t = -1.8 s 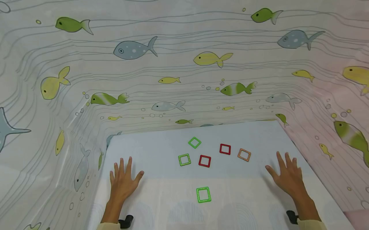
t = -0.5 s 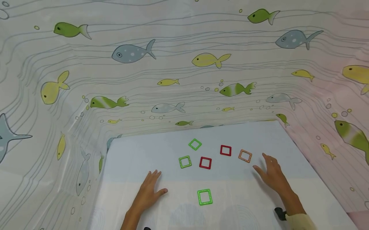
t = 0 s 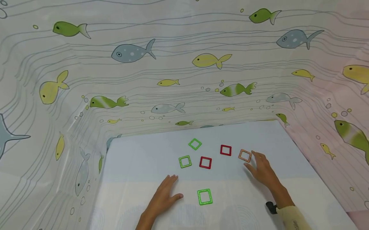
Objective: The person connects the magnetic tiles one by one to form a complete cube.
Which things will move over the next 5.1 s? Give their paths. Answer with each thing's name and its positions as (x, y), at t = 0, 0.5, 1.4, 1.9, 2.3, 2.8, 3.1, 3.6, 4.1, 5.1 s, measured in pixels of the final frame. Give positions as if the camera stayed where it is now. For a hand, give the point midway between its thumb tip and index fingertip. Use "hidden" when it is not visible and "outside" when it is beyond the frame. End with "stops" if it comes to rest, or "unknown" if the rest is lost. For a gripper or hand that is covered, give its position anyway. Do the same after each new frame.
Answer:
left hand: (177, 187) (192, 193) (199, 199) (199, 199) (200, 200) (199, 198) stops
right hand: (247, 159) (232, 155) (224, 149) (224, 151) (224, 151) (224, 151) (224, 151) (226, 150) (226, 150) (230, 154)

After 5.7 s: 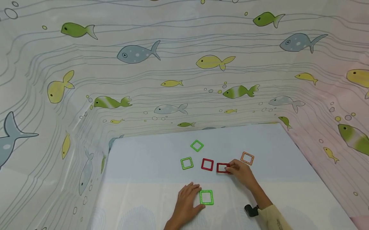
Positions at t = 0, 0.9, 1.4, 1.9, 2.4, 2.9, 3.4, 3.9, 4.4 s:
red square magnetic tile: (223, 168) (208, 182) (206, 186) (206, 187) stops
right hand: (224, 169) (210, 184) (208, 189) stops

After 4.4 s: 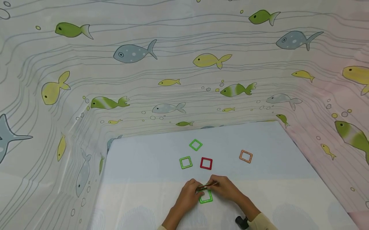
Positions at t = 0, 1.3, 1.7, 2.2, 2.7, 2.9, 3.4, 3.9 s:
red square magnetic tile: (206, 164) (206, 164) (206, 163) (206, 163) (207, 163) (207, 163) (210, 162) (215, 164)
right hand: (204, 188) (208, 167) (206, 163) (205, 166) (205, 164) (206, 162) (210, 163) (215, 169)

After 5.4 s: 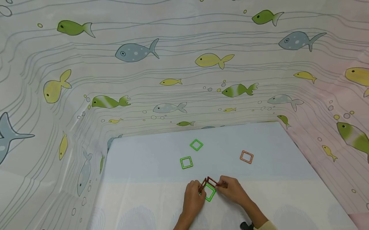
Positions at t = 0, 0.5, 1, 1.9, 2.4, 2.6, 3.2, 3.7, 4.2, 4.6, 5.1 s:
red square magnetic tile: (202, 185) (203, 186) (203, 185) (204, 187) (204, 190) (204, 190) stops
right hand: (214, 190) (213, 191) (212, 190) (209, 188) (207, 189) (206, 189) (206, 191) (206, 191) (211, 184) (209, 176) (196, 166)

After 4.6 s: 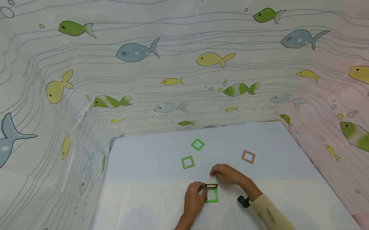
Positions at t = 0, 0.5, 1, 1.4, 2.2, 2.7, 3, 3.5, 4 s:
green square magnetic tile: (188, 162) (188, 162) (187, 162) (187, 162) (196, 157) (214, 160) (222, 164) (227, 177) (223, 186)
right hand: (210, 176) (197, 166) (184, 162) (184, 164) (196, 156) (214, 162) (223, 167) (227, 182) (224, 193)

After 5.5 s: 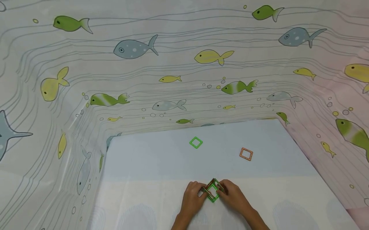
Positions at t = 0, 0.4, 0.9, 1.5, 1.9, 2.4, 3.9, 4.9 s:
red square magnetic tile: (208, 193) (212, 197) (212, 198) (212, 201) (213, 200) stops
red square magnetic tile: (209, 184) (209, 188) (208, 189) (205, 194) stops
green square magnetic tile: (219, 185) (217, 184) (215, 185) (212, 187) (212, 187) (212, 187) (209, 185) (207, 184)
right hand: (215, 191) (213, 189) (211, 190) (206, 192) (206, 192) (206, 191) (247, 157) (244, 157)

